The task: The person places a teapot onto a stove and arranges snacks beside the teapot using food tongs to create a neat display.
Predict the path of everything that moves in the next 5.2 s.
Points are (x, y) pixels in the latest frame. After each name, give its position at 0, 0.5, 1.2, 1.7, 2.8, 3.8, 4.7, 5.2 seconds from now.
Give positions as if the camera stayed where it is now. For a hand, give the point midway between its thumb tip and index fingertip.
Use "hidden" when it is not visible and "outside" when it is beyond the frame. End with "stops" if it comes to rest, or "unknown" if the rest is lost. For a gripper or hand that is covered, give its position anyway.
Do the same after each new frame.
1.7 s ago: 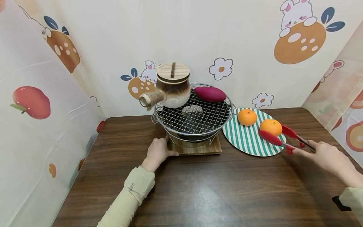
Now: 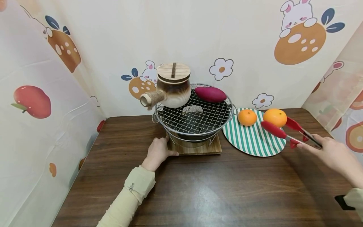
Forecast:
red-tipped metal tongs: (289, 137) (291, 129) (285, 123) (272, 122) (231, 126) (223, 128) (228, 126) (244, 120)
orange mandarin: (275, 119) (277, 107) (266, 95) (250, 94) (205, 102) (198, 108) (193, 108) (193, 108)
right hand: (307, 145) (310, 133) (303, 125) (291, 124) (247, 119) (238, 122) (245, 120) (263, 116)

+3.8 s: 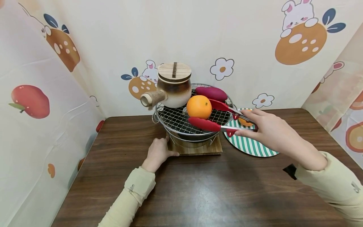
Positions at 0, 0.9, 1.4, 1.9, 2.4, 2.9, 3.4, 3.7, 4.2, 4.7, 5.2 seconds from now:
red-tipped metal tongs: (224, 129) (230, 127) (246, 121) (270, 116) (276, 119) (274, 124) (270, 129) (268, 130) (264, 132) (261, 132) (261, 132)
right hand: (239, 122) (246, 120) (264, 117) (289, 116) (291, 123) (289, 131) (287, 134) (285, 133) (282, 134) (277, 134) (277, 134)

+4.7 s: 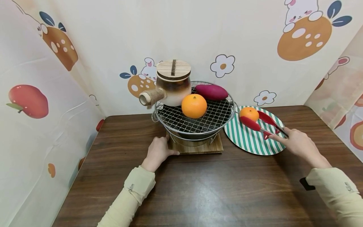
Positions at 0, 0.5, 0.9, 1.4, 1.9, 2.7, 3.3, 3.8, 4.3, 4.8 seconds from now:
red-tipped metal tongs: (263, 131) (262, 130) (263, 129) (266, 128) (272, 124) (280, 118) (277, 121) (269, 125) (263, 127) (257, 129)
orange mandarin: (249, 115) (249, 115) (249, 115) (253, 114) (258, 108) (260, 97) (251, 96) (242, 100) (235, 102) (229, 105)
right hand: (279, 132) (279, 132) (280, 132) (283, 131) (288, 128) (296, 124) (293, 125) (289, 125) (283, 126) (277, 127)

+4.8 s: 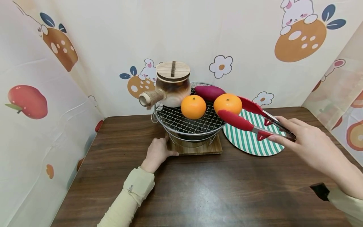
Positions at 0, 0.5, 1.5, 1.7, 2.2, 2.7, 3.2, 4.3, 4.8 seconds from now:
red-tipped metal tongs: (256, 129) (252, 130) (251, 130) (248, 130) (251, 130) (260, 124) (275, 116) (290, 121) (294, 127)
orange mandarin: (227, 106) (223, 107) stops
right hand: (275, 128) (270, 128) (269, 128) (267, 128) (270, 128) (278, 123) (291, 120) (308, 133) (312, 138)

